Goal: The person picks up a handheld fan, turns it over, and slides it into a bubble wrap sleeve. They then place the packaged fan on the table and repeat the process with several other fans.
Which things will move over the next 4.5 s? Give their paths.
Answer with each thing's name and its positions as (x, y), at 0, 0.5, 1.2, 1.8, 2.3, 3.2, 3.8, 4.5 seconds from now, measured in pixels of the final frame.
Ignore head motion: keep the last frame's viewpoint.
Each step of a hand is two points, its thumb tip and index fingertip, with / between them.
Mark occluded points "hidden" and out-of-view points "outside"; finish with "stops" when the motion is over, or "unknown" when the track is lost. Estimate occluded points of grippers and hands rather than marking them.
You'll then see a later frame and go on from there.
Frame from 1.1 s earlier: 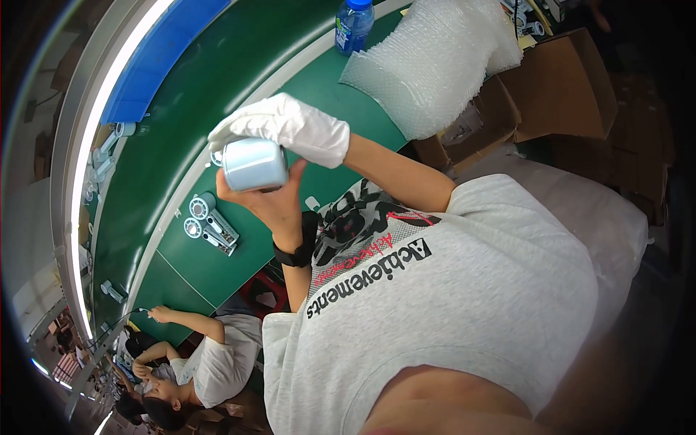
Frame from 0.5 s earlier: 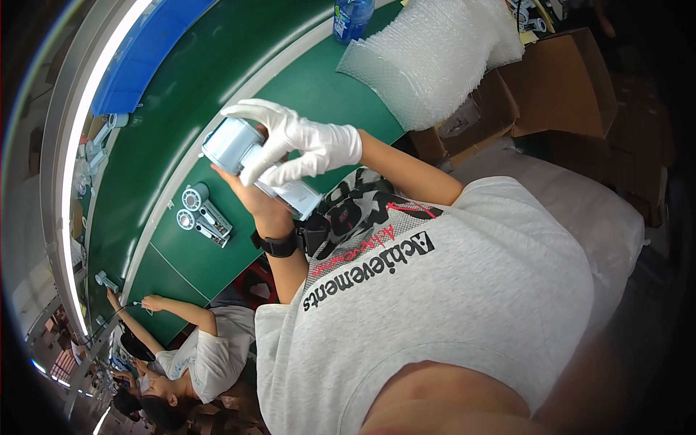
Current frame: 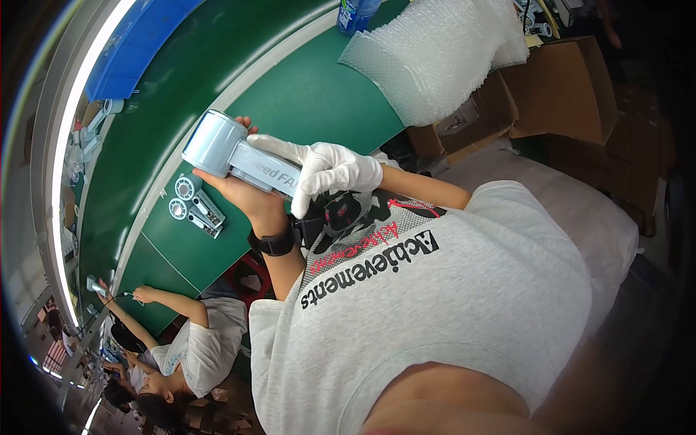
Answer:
light blue handheld fan: (242, 159) (241, 153) (286, 101) (373, 54) (373, 59) (324, 115) (260, 95) (273, 85)
clear bubble wrap sleeve: hidden hidden hidden (385, 115) (265, 98) (272, 118) (223, 69) (246, 64)
left hand: (193, 169)/(224, 120) (193, 172)/(205, 137) (243, 91)/(278, 60) (376, 134)/(385, 103) (321, 140)/(319, 128) (303, 110)/(302, 113) (262, 111)/(258, 111) (283, 115)/(278, 114)
right hand: (308, 192)/(296, 207) (282, 212)/(246, 146) (325, 98)/(273, 130) (360, 93)/(340, 67) (412, 88)/(341, 63) (339, 132)/(332, 113) (266, 97)/(265, 103) (290, 115)/(281, 102)

